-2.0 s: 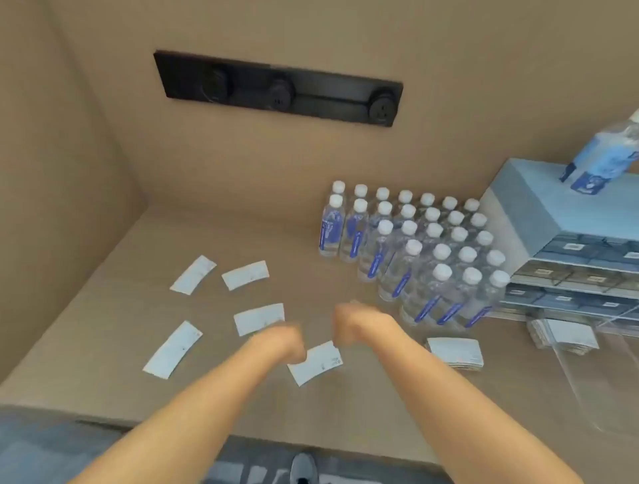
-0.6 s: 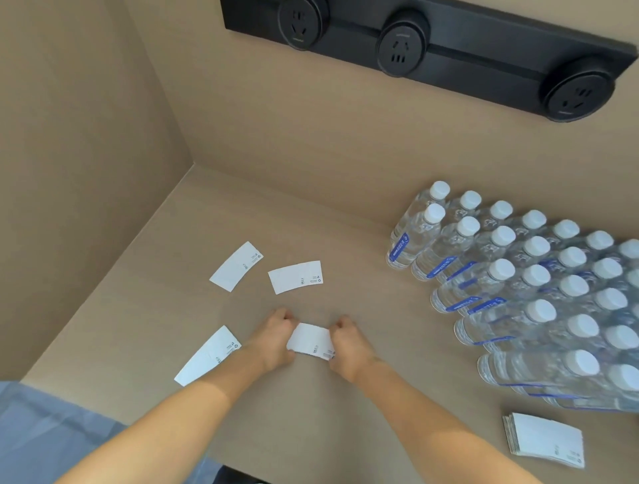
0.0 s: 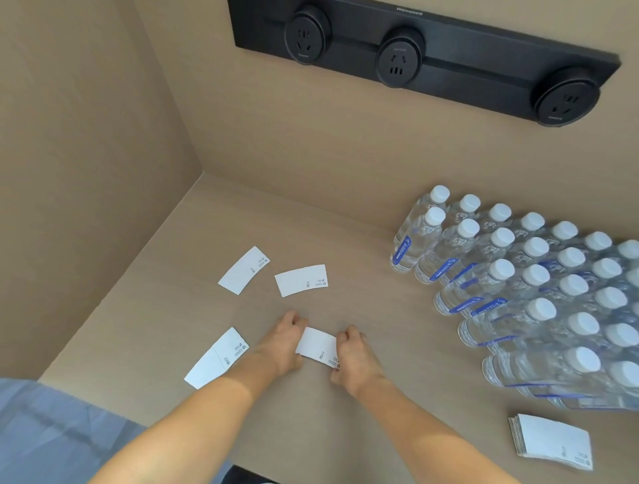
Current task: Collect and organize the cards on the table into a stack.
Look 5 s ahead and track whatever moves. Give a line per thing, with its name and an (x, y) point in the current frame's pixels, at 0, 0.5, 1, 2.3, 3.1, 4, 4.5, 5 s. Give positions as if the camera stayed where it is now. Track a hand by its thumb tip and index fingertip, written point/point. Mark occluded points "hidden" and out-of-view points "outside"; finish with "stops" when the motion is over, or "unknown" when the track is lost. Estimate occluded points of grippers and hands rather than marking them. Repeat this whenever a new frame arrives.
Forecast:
white card: (318, 346) (314, 353) (280, 360) (280, 360) hidden hidden hidden hidden
white card: (217, 357) (217, 359) (217, 361) (276, 328) (315, 345) stops
white card: (302, 279) (302, 279) (302, 279) (302, 279) (302, 279) (301, 280) (301, 281) (305, 292)
left hand: (297, 352)/(302, 332) (254, 344)/(257, 311) (189, 392)/(171, 367) (261, 346)/(250, 322) (295, 348)/(298, 332) (272, 302)/(276, 277) (285, 291)/(285, 272) (288, 303)/(287, 279)
right hand: (338, 365)/(341, 343) (325, 351)/(332, 328) (239, 351)/(234, 332) (299, 337)/(297, 312) (334, 362)/(342, 343) (321, 306)/(331, 288) (324, 278)/(319, 267) (324, 305)/(326, 280)

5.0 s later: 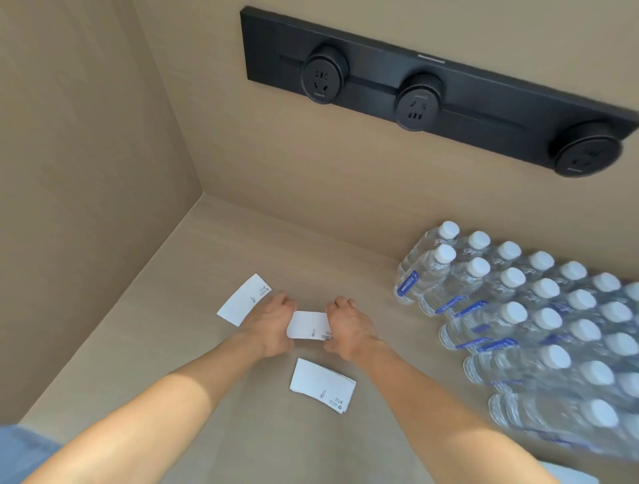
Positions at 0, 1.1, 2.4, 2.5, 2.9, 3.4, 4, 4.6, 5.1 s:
white card: (309, 325) (322, 385) (323, 386) (323, 386) (323, 386) hidden hidden hidden hidden
white card: (244, 299) (244, 299) (252, 303) (259, 304) (319, 350) (329, 385) (320, 385) (319, 388) (316, 389)
left hand: (291, 339)/(290, 312) (299, 392)/(308, 365) (241, 322)/(233, 298) (245, 325)/(239, 298) (300, 359)/(304, 333) (306, 391)/(318, 362) (300, 391)/(304, 370) (288, 323)/(284, 361) (295, 326)/(287, 366)
right hand: (328, 341)/(330, 314) (338, 409)/(349, 374) (270, 312)/(267, 287) (275, 317)/(277, 288) (325, 371)/(341, 340) (338, 401)/(354, 383) (347, 402)/(342, 377) (359, 377)/(363, 384) (351, 379)/(351, 391)

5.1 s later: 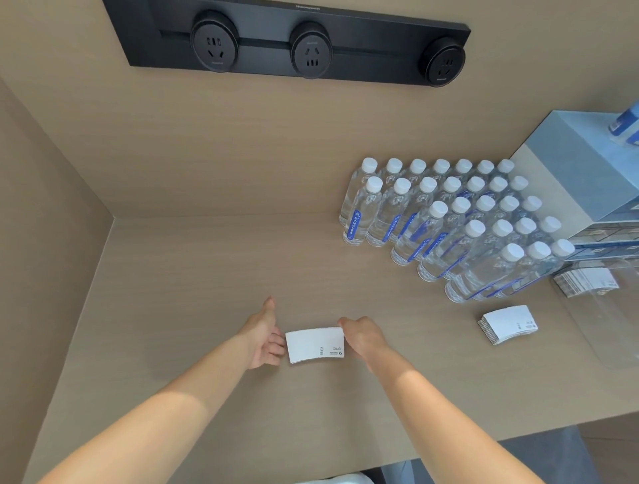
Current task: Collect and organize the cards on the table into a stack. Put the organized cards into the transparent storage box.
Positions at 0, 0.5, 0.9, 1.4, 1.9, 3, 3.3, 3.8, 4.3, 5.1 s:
white card: (316, 343) (316, 343) (317, 345) (325, 347) (436, 345) (522, 319) (517, 321) (512, 319) hidden hidden
stack of white cards: (508, 324) (508, 324) (508, 324) (508, 324) (508, 324) (523, 331) (517, 328) (512, 324) (509, 322) (520, 322)
left hand: (275, 299)/(281, 339) (289, 351)/(292, 337) (290, 359)/(290, 341) (300, 363)/(296, 343) (414, 353)/(410, 328) (521, 339)/(501, 318) (517, 340)/(496, 320) (511, 336)/(492, 317) (504, 338)/(489, 322) (479, 290)/(471, 328)
right hand: (341, 320)/(345, 331) (344, 349)/(334, 333) (342, 354)/(337, 337) (350, 365)/(347, 342) (460, 371)/(458, 346) (546, 327)/(524, 305) (542, 326)/(524, 308) (535, 325)/(517, 307) (534, 323)/(519, 312) (551, 288)/(537, 303)

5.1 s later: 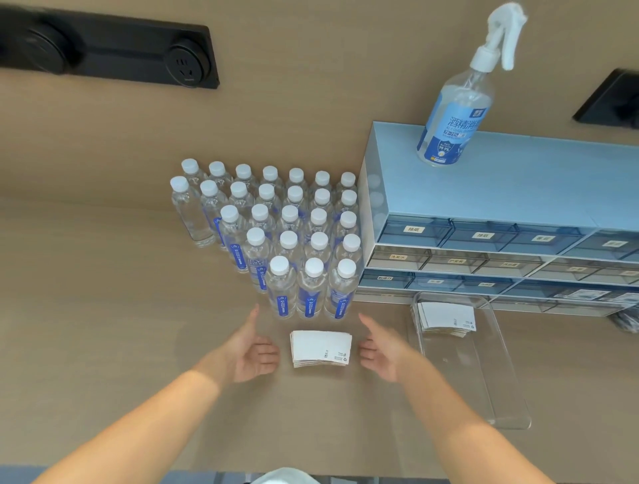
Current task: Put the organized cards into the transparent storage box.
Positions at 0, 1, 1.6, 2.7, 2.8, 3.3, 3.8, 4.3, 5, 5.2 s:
stack of white cards: (321, 348) (320, 347) (318, 353) (321, 367) (321, 367) (325, 366) (324, 367) (399, 333) (463, 351) (456, 354)
left hand: (262, 303)/(272, 346) (299, 361)/(304, 334) (297, 362)/(301, 343) (287, 318)/(303, 355) (291, 317)/(307, 354) (308, 395)/(306, 352) (295, 371)/(301, 355) (382, 354)/(373, 324) (448, 374)/(439, 340) (437, 377)/(431, 343)
right hand: (353, 314)/(361, 332) (335, 359)/(329, 338) (340, 363)/(333, 345) (353, 335)/(345, 352) (346, 335)/(339, 352) (335, 399)/(342, 352) (346, 382)/(344, 358) (427, 358)/(424, 333) (492, 373)/(481, 347) (485, 369)/(470, 345)

